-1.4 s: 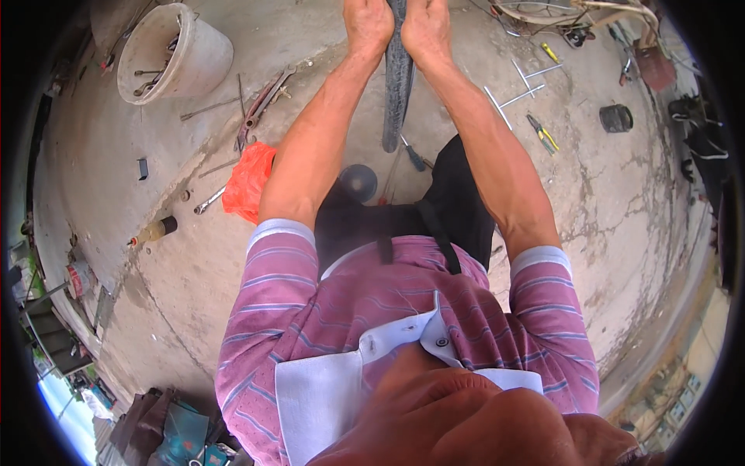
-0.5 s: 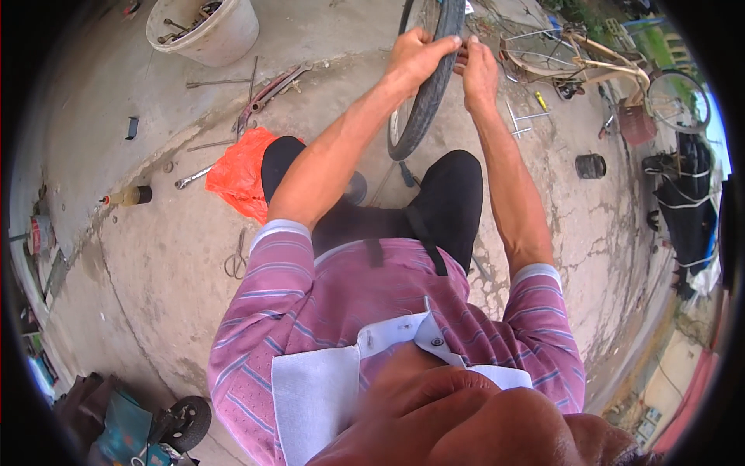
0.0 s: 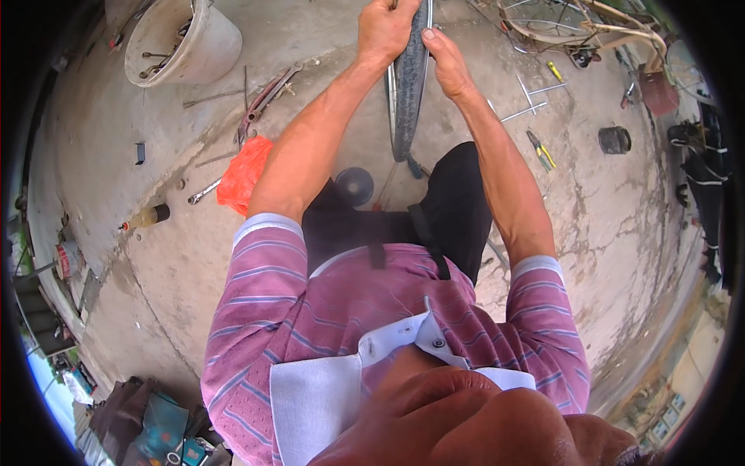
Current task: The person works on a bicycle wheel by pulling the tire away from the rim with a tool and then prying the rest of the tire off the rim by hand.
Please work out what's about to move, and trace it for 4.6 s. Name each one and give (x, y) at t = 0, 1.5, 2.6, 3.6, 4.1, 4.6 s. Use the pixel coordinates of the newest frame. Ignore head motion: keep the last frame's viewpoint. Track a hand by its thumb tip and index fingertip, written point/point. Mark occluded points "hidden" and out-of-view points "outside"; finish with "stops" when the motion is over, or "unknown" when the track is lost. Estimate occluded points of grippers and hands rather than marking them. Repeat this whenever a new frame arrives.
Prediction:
spoked metal bicycle wheel: (407, 64) (417, 60) (405, 54) (394, 60) (425, 56) (418, 59)
black bicycle tire: (407, 72) (469, 78) (451, 68) (384, 74) (413, 79) (407, 84)
left hand: outside/(409, 9) (447, 148)/(435, 124) (446, 85)/(438, 75) (395, 127)/(408, 111) (398, 120)/(416, 114) (386, 110)/(412, 109)
right hand: (424, 33)/(411, 40) (493, 6)/(469, 18) (469, 45)/(435, 64) (412, 77)/(408, 106) (426, 75)/(418, 95) (418, 75)/(416, 95)

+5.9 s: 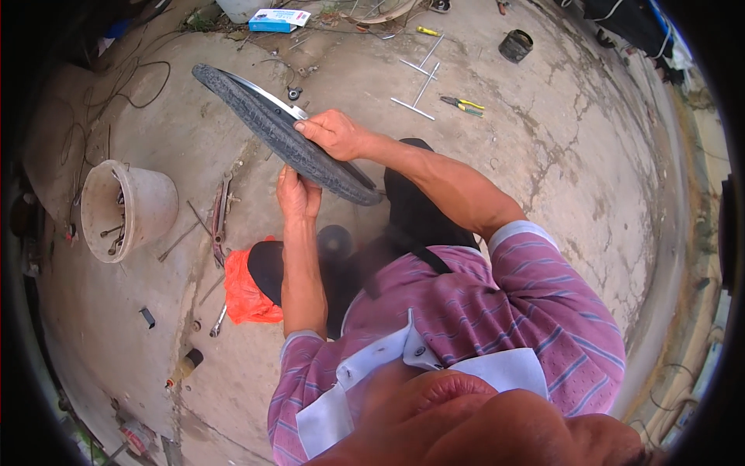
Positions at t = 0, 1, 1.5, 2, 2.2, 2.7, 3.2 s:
spoked metal bicycle wheel: (285, 113) (309, 108) (299, 105) (302, 97) (291, 112) (285, 123) (283, 118)
black bicycle tire: (283, 137) (333, 99) (343, 90) (296, 120) (273, 137) (257, 159) (253, 154)
black rubber inner tube: hidden (288, 99) (262, 144) (288, 178) hidden hidden hidden
left hand: (290, 156)/(301, 145) (260, 82)/(289, 85) (265, 149)/(273, 158) (278, 93)/(248, 90) (279, 98)/(240, 89) (254, 133)/(244, 123) (250, 116)/(225, 113)
right hand: (297, 126)/(305, 143) (331, 69)/(327, 94) (344, 68)/(350, 91) (303, 88)/(304, 109) (286, 108)/(282, 130) (271, 138)/(277, 158) (262, 130)/(265, 142)

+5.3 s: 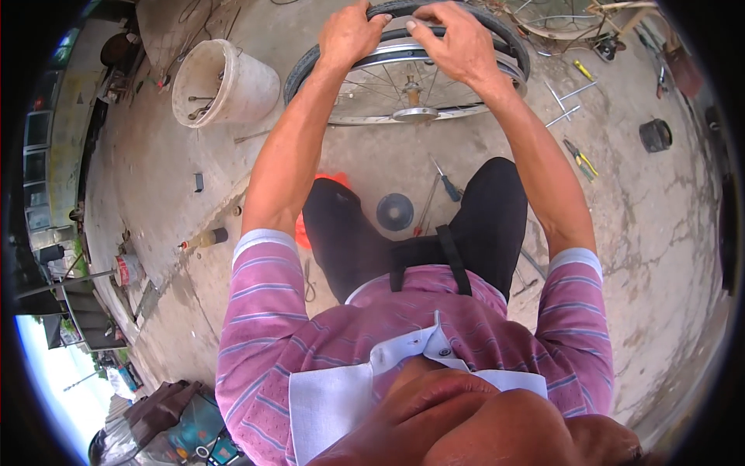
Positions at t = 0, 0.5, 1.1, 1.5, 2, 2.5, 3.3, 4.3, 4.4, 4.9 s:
spoked metal bicycle wheel: (412, 84) (403, 93) (402, 96) (413, 95) (420, 102) (422, 95) (467, 91) (478, 91) (474, 88) (467, 91)
black bicycle tire: (402, 12) (382, 26) (373, 40) (374, 35) (391, 21) (409, 24) (429, 50) (441, 48) (433, 46) (416, 57)
black rubber inner tube: (402, 34) (389, 34) (332, 79) (372, 54) (400, 48) (415, 42) hidden hidden hidden hidden
black rubber rim strip: (396, 50) (384, 63) (377, 65) (393, 60) (405, 79) (397, 69) (439, 60) (455, 62) (448, 59) (437, 64)
left hand: (391, 20)/(368, 16) (342, 20)/(325, 23) (311, 69)/(295, 67) (329, 84)/(324, 86) (330, 75)/(321, 83) (362, 73)/(349, 77) (394, 93)/(380, 80) (411, 95)/(394, 81) (404, 98)/(386, 82) (401, 105)/(390, 92)
right hand: (415, 26)/(428, 14) (411, 61)/(437, 49) (453, 52)/(470, 44) (489, 55)/(503, 53) (507, 97)/(517, 87) (441, 76)/(443, 44) (467, 73)/(484, 64) (488, 70)/(502, 64) (479, 66)/(494, 60) (469, 65)/(477, 50)

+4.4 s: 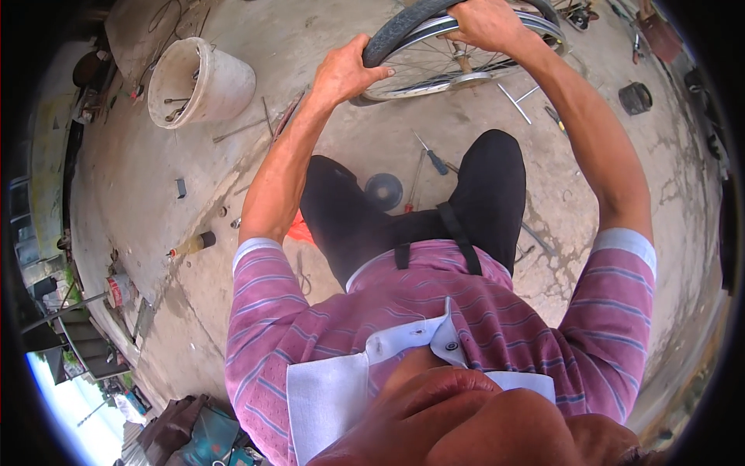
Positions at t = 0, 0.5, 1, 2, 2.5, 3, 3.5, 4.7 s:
spoked metal bicycle wheel: (456, 55) (450, 58) (455, 57) (447, 64) (458, 57) (408, 65) (378, 65) (317, 80)
black bicycle tire: (413, 17) (396, 29) (402, 35) (381, 26) (439, 17) (403, 10) (395, 26) (426, 67)
black rubber rim strip: (428, 29) (418, 34) (432, 36) (399, 40) (484, 38) (404, 34) (393, 45) (288, 62)
left hand: (388, 69)/(368, 56) (384, 77)/(372, 66) (394, 70)/(387, 58) (344, 71)/(331, 57) (354, 44)/(348, 35) (300, 42)/(290, 30) (356, 25)/(345, 28) (409, 67)/(384, 63)
right hand: (460, 33)/(474, 27) (450, 33)/(456, 18) (473, 33)/(482, 25) (430, 49)/(433, 36) (391, 68)/(387, 58) (484, 33)/(490, 25) (452, 49)/(455, 37) (364, 27)/(380, 20)

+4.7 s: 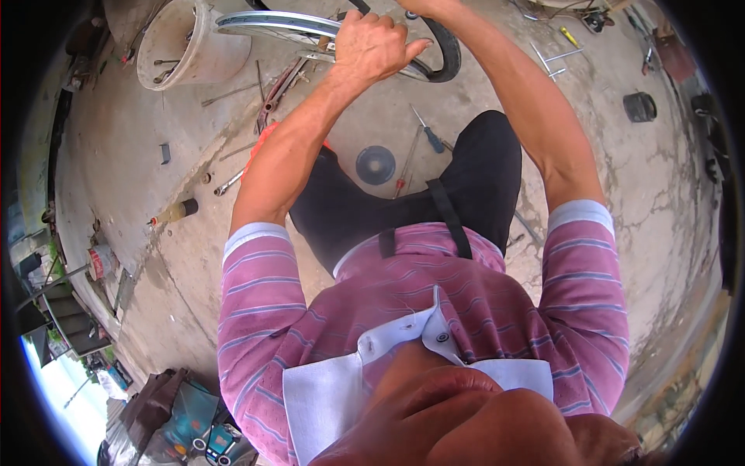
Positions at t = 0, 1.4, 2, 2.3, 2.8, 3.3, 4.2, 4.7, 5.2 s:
spoked metal bicycle wheel: (320, 41) (350, 59) (301, 74) (278, 74) (282, 75) (283, 79) (275, 84) (277, 85) (281, 88)
black bicycle tire: (436, 41) (471, 40) (424, 48) (438, 62) (496, 37) (468, 31) stops
black rubber inner tube: (363, 7) (431, 44) (400, 41) (421, 54) (482, 34) (429, 40) stops
dark blue-handled screwdriver: (428, 133) (428, 133) (428, 133) (428, 133) (428, 133) (428, 133) (415, 121) (401, 94) (395, 89)
black rubber rim strip: (291, 20) (278, 14) (255, 47) (320, 34) (324, 40) (315, 52) (306, 83) (312, 75) (311, 76)
left hand: (421, 38)/(395, 30) (213, 48)/(231, 58) (378, 7)/(349, 23) (313, 1)/(287, 21) (313, 10)/(285, 27) (294, 21)/(270, 36) (276, 49)/(255, 59) (280, 43)/(260, 52) (285, 43)/(264, 54)
right hand: outside (469, 62)/(475, 60) (392, 25)/(406, 23) (436, 23)/(446, 19) outside (474, 83)/(478, 87) (426, 124)/(430, 122) (412, 103)/(413, 96) (406, 101)/(405, 82)

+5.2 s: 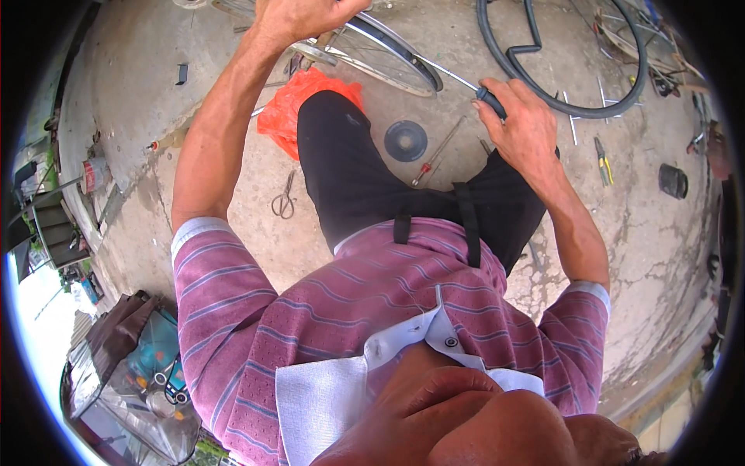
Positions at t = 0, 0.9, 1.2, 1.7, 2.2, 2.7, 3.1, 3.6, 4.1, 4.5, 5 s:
spoked metal bicycle wheel: (343, 41) (342, 52) (342, 59) (349, 57) (347, 57) (366, 45) (364, 41) (373, 39) (371, 32) (383, 31) (363, 34)
dark blue-handled screwdriver: (475, 90) (443, 105) (433, 101) (434, 83) (416, 90) (416, 39) (450, 34) (462, 52) (445, 117) (469, 146) hidden
black rubber rim strip: (384, 38) (368, 65) (370, 64) (383, 57) (363, 63) (412, 23) (429, 16) (427, 29) (411, 50) (417, 44) (456, 49)
left hand: outside outside/(336, 0) outside outside outside outside outside outside outside outside outside
right hand: (479, 105)/(486, 84) (452, 120)/(448, 106) (442, 116)/(436, 107) (435, 95)/(434, 91) (428, 104)/(430, 89) (427, 46)/(431, 28) (446, 43)/(453, 35) (445, 60)/(453, 57) (430, 123)/(430, 105) (437, 116)/(443, 116) (437, 14)/(458, 9)

